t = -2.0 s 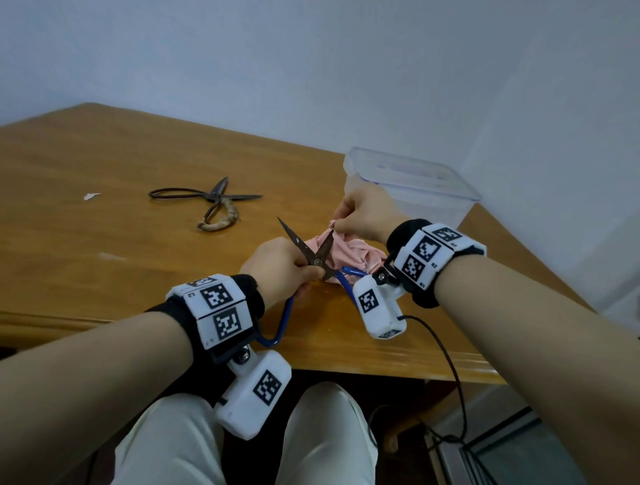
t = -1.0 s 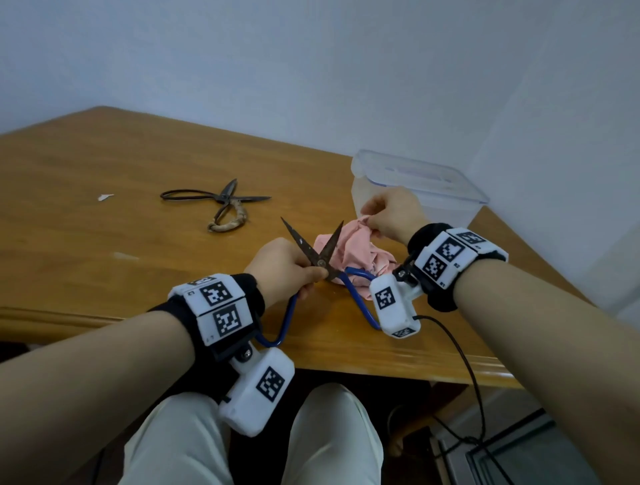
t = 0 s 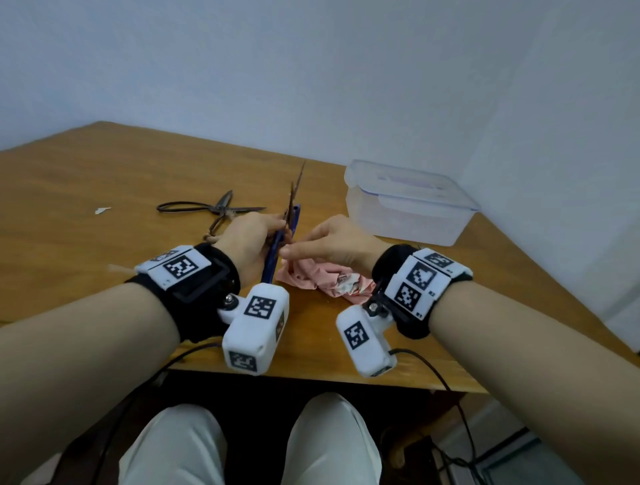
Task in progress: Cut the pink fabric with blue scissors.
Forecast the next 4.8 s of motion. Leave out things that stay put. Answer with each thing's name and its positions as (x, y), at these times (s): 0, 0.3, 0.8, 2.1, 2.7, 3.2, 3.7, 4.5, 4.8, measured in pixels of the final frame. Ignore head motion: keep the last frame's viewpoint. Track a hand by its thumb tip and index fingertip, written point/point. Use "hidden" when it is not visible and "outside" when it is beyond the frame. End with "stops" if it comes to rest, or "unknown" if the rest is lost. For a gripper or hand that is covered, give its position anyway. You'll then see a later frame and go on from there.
blue-handled scissors: (288, 220) (308, 207) (320, 223) (307, 272) (310, 286) (314, 290) stops
pink fabric: (326, 277) (326, 277) (326, 277) (347, 274) (347, 293) (332, 292) (345, 297) (350, 290) (348, 290)
left hand: (281, 225)/(297, 222) (302, 241)/(285, 210) (299, 217)/(289, 219) (320, 277)/(303, 298) (327, 292)/(315, 304) (328, 295)/(321, 303) (328, 294)/(318, 305) stops
right hand: (277, 254)/(301, 263) (290, 262)/(303, 270) (324, 247)/(330, 262) (313, 244)/(319, 245) (307, 273)/(303, 271) (310, 271)/(306, 272) (310, 276)/(309, 275) (314, 280)/(311, 279) (315, 281)/(314, 280)

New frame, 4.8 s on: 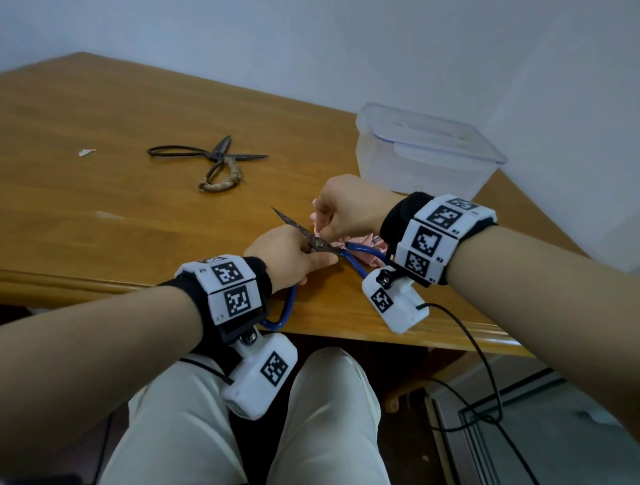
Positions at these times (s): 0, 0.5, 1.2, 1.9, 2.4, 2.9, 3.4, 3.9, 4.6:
pink fabric: (360, 244) (352, 239) (353, 233) (348, 230) (347, 229) (349, 231) (348, 229) (347, 223) (358, 217)
left hand: (336, 249)/(321, 261) (335, 248)/(315, 266) (336, 248)/(308, 269) (335, 248)/(314, 261) (334, 249)/(311, 263) (337, 250)/(310, 267) (335, 250)/(313, 265) (336, 250)/(316, 261) (337, 249)/(306, 268)
right hand: (321, 234)/(320, 234) (320, 225)/(322, 228) (331, 228)/(316, 221) (325, 209)/(326, 211) (329, 208)/(328, 210) (331, 214)/(331, 212) (330, 213)/(329, 212) (333, 204)/(333, 202) (368, 182)/(363, 175)

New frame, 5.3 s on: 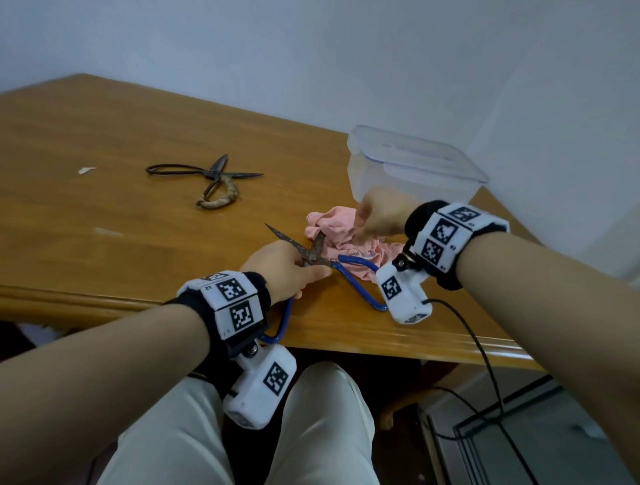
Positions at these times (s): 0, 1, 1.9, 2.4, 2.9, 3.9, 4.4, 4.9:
pink fabric: (348, 238) (332, 232) (337, 230) (348, 253) (345, 254) (343, 246) (342, 241) (343, 240)
right hand: (352, 245)/(360, 236) (324, 234)/(325, 242) (328, 225)/(336, 213) (314, 245)/(311, 239) (317, 236)/(317, 236) (318, 241)/(317, 239) (323, 227)/(324, 226) (327, 220)/(330, 219)

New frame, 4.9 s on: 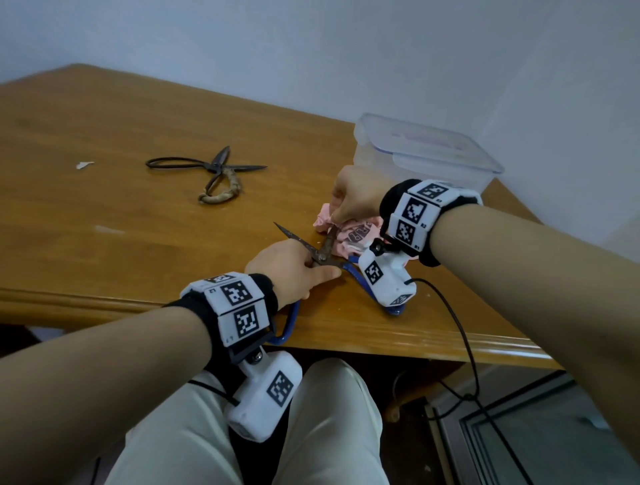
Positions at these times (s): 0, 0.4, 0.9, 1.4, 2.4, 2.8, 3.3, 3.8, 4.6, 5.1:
pink fabric: (351, 235) (362, 242) (354, 241) (342, 232) (335, 232) (350, 230) (342, 241) (333, 240) (352, 248) (354, 252)
right hand: (334, 215)/(338, 213) (332, 231)/(332, 228) (333, 227)/(337, 225) (333, 223)/(337, 224) (327, 234)/(333, 222) (337, 226)/(350, 210) (314, 220)/(326, 234) (315, 239)/(329, 232) (328, 223)/(327, 222) (322, 235)/(322, 235)

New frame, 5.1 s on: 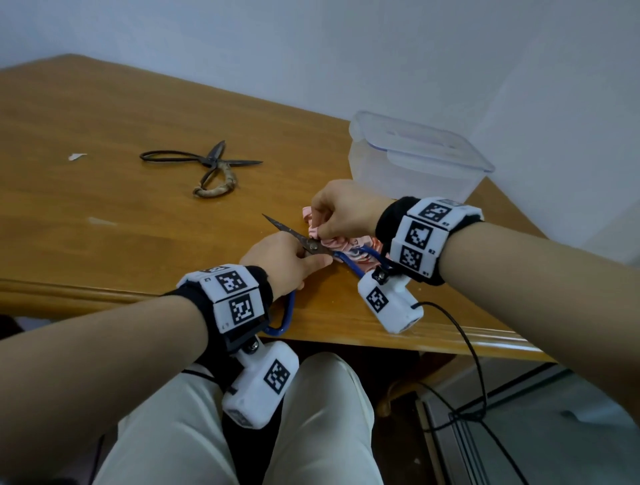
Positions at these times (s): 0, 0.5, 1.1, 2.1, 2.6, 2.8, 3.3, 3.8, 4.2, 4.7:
pink fabric: (348, 246) (347, 241) (346, 242) (350, 247) (348, 240) (346, 236) (346, 232) (347, 225) (349, 242) (348, 224)
right hand: (316, 230)/(316, 229) (321, 223)/(322, 225) (320, 222)/(324, 224) (320, 237)/(324, 238) (324, 228)/(328, 229) (325, 219)/(329, 219) (327, 214)/(331, 214) (345, 197)/(347, 194) (308, 226)/(306, 227) (349, 191)/(353, 196)

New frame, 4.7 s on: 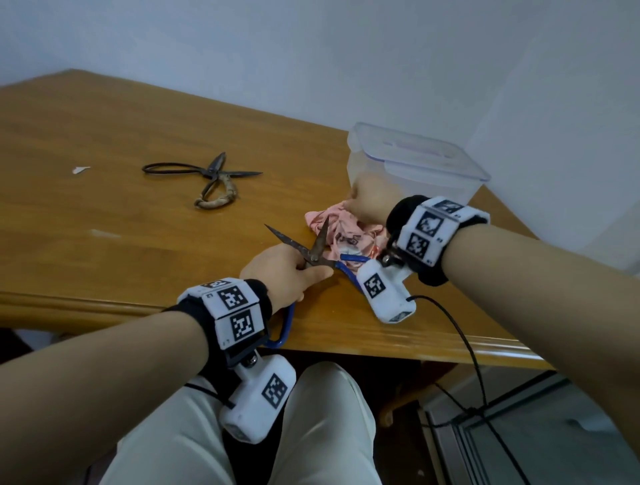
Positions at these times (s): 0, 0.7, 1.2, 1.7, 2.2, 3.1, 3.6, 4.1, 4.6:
pink fabric: (347, 234) (337, 235) (349, 234) (352, 232) (361, 212) (349, 254) (351, 252) (345, 242) (326, 228)
right hand: (348, 202)/(352, 207) (329, 235)/(332, 213) (343, 204)/(350, 199) (359, 192)/(367, 191) (389, 140)/(398, 157) (317, 249)/(307, 244) (317, 253)/(306, 247) (329, 211)/(323, 214) (311, 247)/(318, 240)

